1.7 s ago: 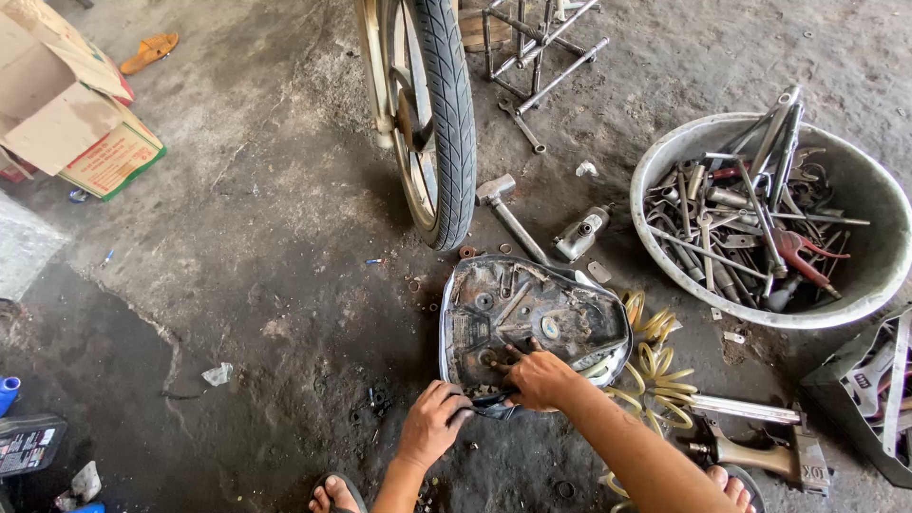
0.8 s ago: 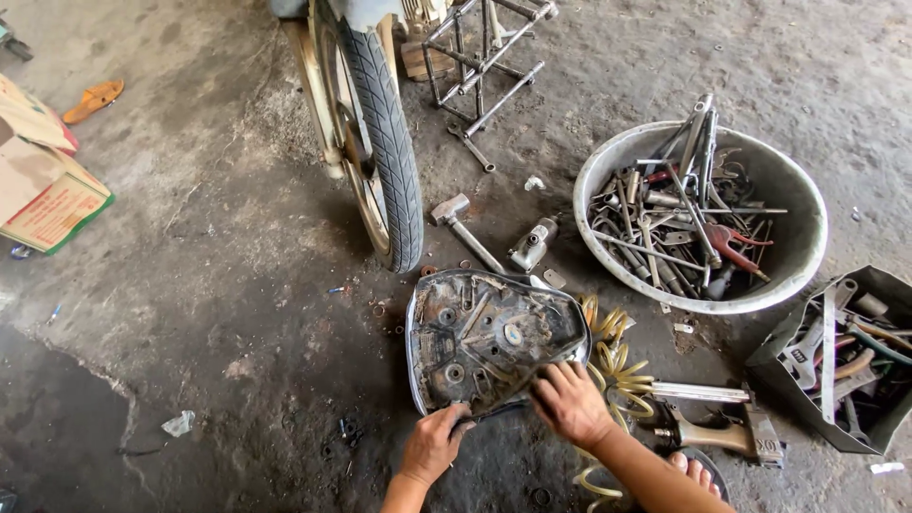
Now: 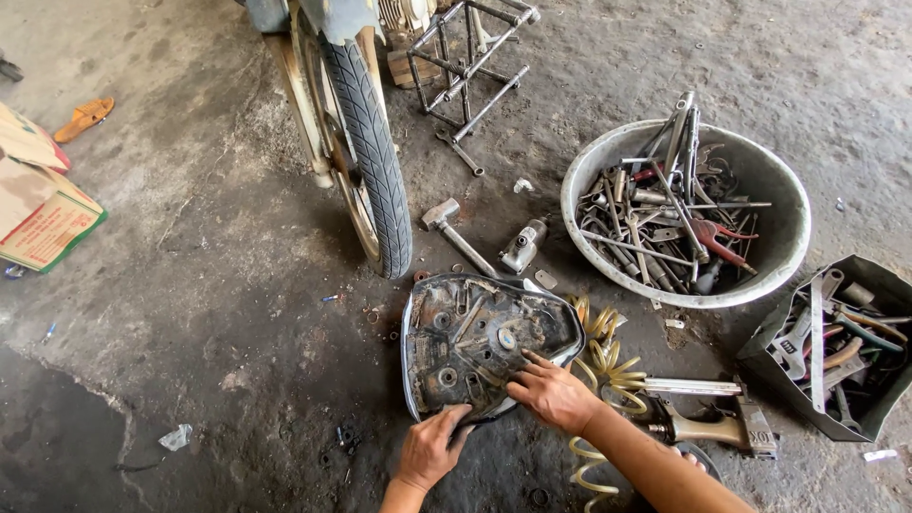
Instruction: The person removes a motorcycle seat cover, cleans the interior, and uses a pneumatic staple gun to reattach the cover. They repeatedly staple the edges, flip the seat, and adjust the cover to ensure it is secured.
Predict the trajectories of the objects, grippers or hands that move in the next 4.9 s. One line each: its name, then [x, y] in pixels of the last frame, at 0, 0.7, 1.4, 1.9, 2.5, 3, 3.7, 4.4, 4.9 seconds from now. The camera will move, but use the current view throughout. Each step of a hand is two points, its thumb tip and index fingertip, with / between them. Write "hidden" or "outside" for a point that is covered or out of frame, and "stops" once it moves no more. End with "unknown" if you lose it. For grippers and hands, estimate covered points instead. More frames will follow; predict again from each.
motorcycle seat with black cover: [487, 345] [484, 338] [478, 349] [489, 356] [473, 378] [471, 382] stops
left hand: [467, 424]/[467, 404] [472, 404]/[468, 395] [497, 420]/[494, 405] [489, 438]/[490, 430] [464, 342]/[460, 315] [451, 345]/[459, 329] [450, 329]/[453, 304] [423, 304]/[436, 305] [389, 325]/[390, 310]
right hand: [516, 397]/[521, 392] [508, 379]/[508, 367] [525, 291]/[522, 278] [527, 301]/[532, 300] [499, 323]/[507, 326] [497, 341]/[490, 325] [483, 341]/[487, 321] [476, 331]/[477, 320] [479, 326]/[476, 313]

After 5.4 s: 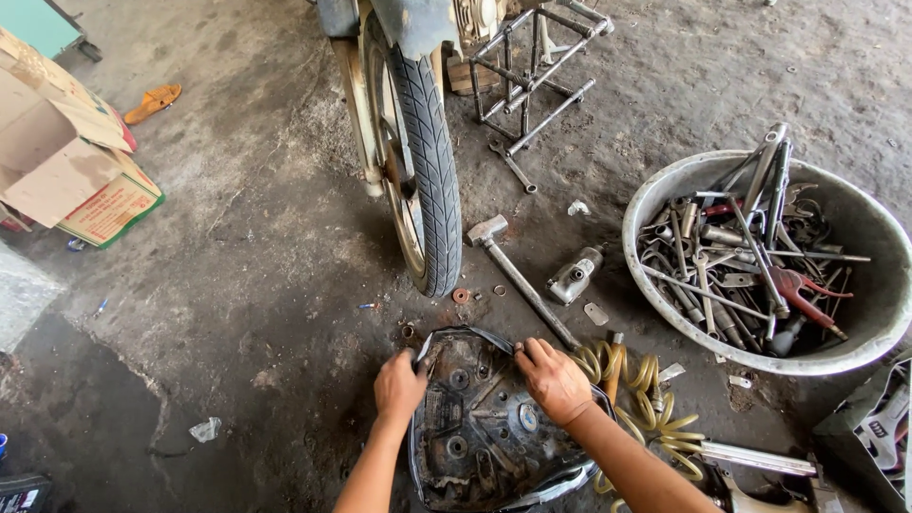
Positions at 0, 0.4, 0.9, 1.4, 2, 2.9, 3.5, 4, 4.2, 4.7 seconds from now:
motorcycle seat with black cover: [499, 419] [500, 422] [506, 418] [498, 408] [501, 399] [448, 422] stops
left hand: [424, 361]/[412, 358] [428, 380]/[420, 393] [553, 404]/[494, 353] [548, 402]/[514, 359] [555, 392]/[515, 351] [519, 415]/[481, 391] [515, 411]/[482, 390] [507, 412]/[480, 390] [507, 409]/[480, 390] [513, 406]/[480, 388]
right hand: [525, 364]/[519, 346] [520, 375]/[515, 361] [571, 363]/[580, 349] [597, 390]/[599, 376] [604, 380]/[596, 373] [541, 421]/[541, 431] [541, 423]/[545, 421] [541, 420]/[539, 413] [536, 421]/[543, 413] [532, 416]/[543, 416]

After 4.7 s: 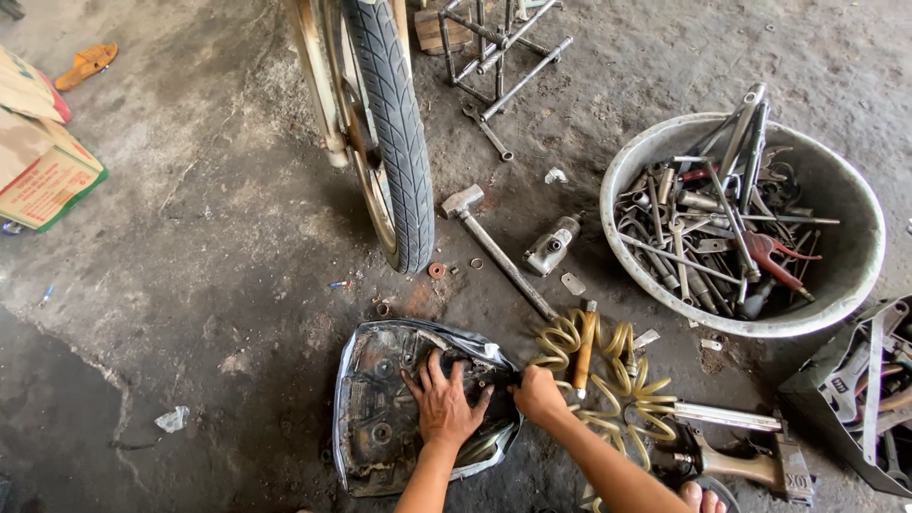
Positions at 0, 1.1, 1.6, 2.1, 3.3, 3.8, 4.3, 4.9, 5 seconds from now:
motorcycle seat with black cover: [425, 406] [430, 406] [429, 410] [439, 402] [445, 372] [430, 382] [423, 377] [417, 391] [421, 389]
left hand: [494, 384]/[460, 367] [487, 363]/[495, 350] [502, 349]/[506, 341] [365, 395]/[365, 406] [354, 339]/[354, 308] [400, 349]/[408, 292] [379, 342]/[388, 294] [417, 335]/[399, 294] [396, 305]/[385, 306]
right hand: [514, 391]/[525, 391] [518, 391]/[518, 385] [519, 391]/[521, 388] [524, 359]/[537, 360] [448, 320]/[433, 286] [445, 338]/[412, 289] [438, 330]/[416, 287] [440, 319]/[410, 290] [435, 323]/[406, 295]

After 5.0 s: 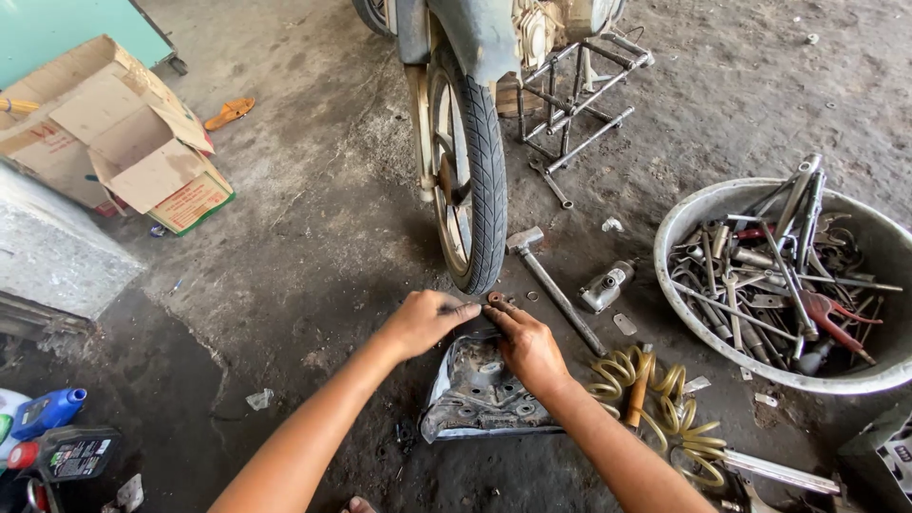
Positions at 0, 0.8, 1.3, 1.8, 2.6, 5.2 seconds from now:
motorcycle seat with black cover: [487, 388] [486, 393] [487, 393] [496, 391] [495, 391] [480, 355]
pneumatic staple gun: [779, 482] [779, 482] [779, 482] [779, 482] [779, 482] [664, 446]
left hand: [478, 310]/[463, 314] [503, 351]/[474, 306] [477, 352]/[481, 320] [470, 338]/[470, 329] [466, 350]/[478, 321] [578, 474]/[594, 400]
right hand: [503, 335]/[481, 308] [502, 334]/[484, 312] [497, 345]/[480, 318] [496, 328]/[483, 308] [540, 334]/[530, 282] [679, 414]/[659, 422]

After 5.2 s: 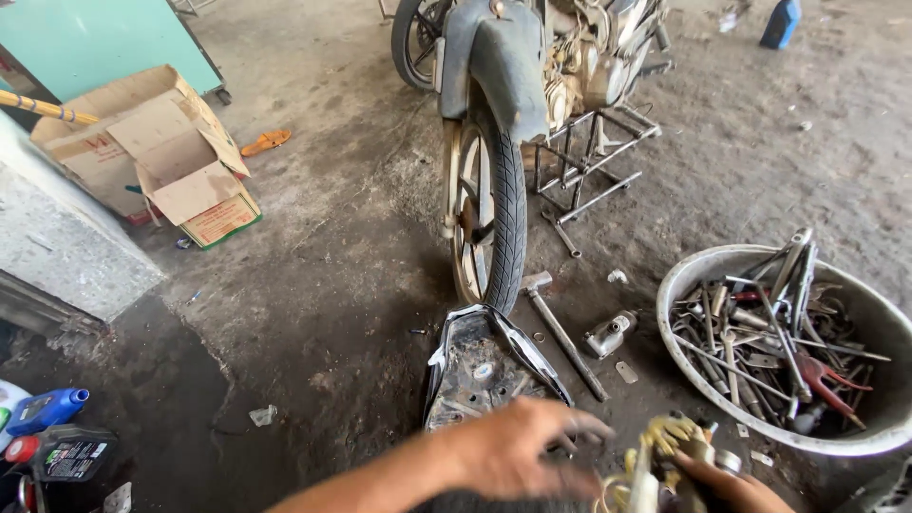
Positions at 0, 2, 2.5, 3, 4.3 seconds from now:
motorcycle seat with black cover: [487, 378] [487, 378] [487, 378] [496, 386] [503, 397]
pneumatic staple gun: [663, 484] [512, 457] hidden hidden [579, 485]
yellow coiled air hose: [658, 456] hidden hidden hidden [502, 500]
left hand: [585, 478]/[599, 423] [489, 454]/[487, 433] [457, 319]/[447, 287] [465, 326]/[465, 314] [470, 349]/[474, 332]
right hand: [678, 455]/[659, 463] [560, 479]/[531, 444] unknown

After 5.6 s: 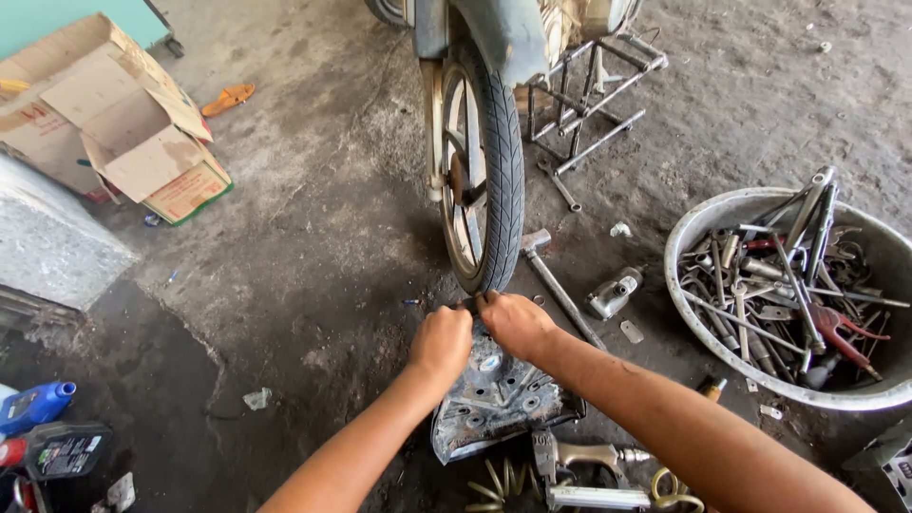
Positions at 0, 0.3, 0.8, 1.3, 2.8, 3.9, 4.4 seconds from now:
left hand: [453, 332]/[455, 331] [465, 337]/[452, 313] [463, 341]/[457, 318] [459, 335]/[455, 325] [463, 338]/[459, 302] [477, 329]/[477, 296] [464, 332]/[467, 313]

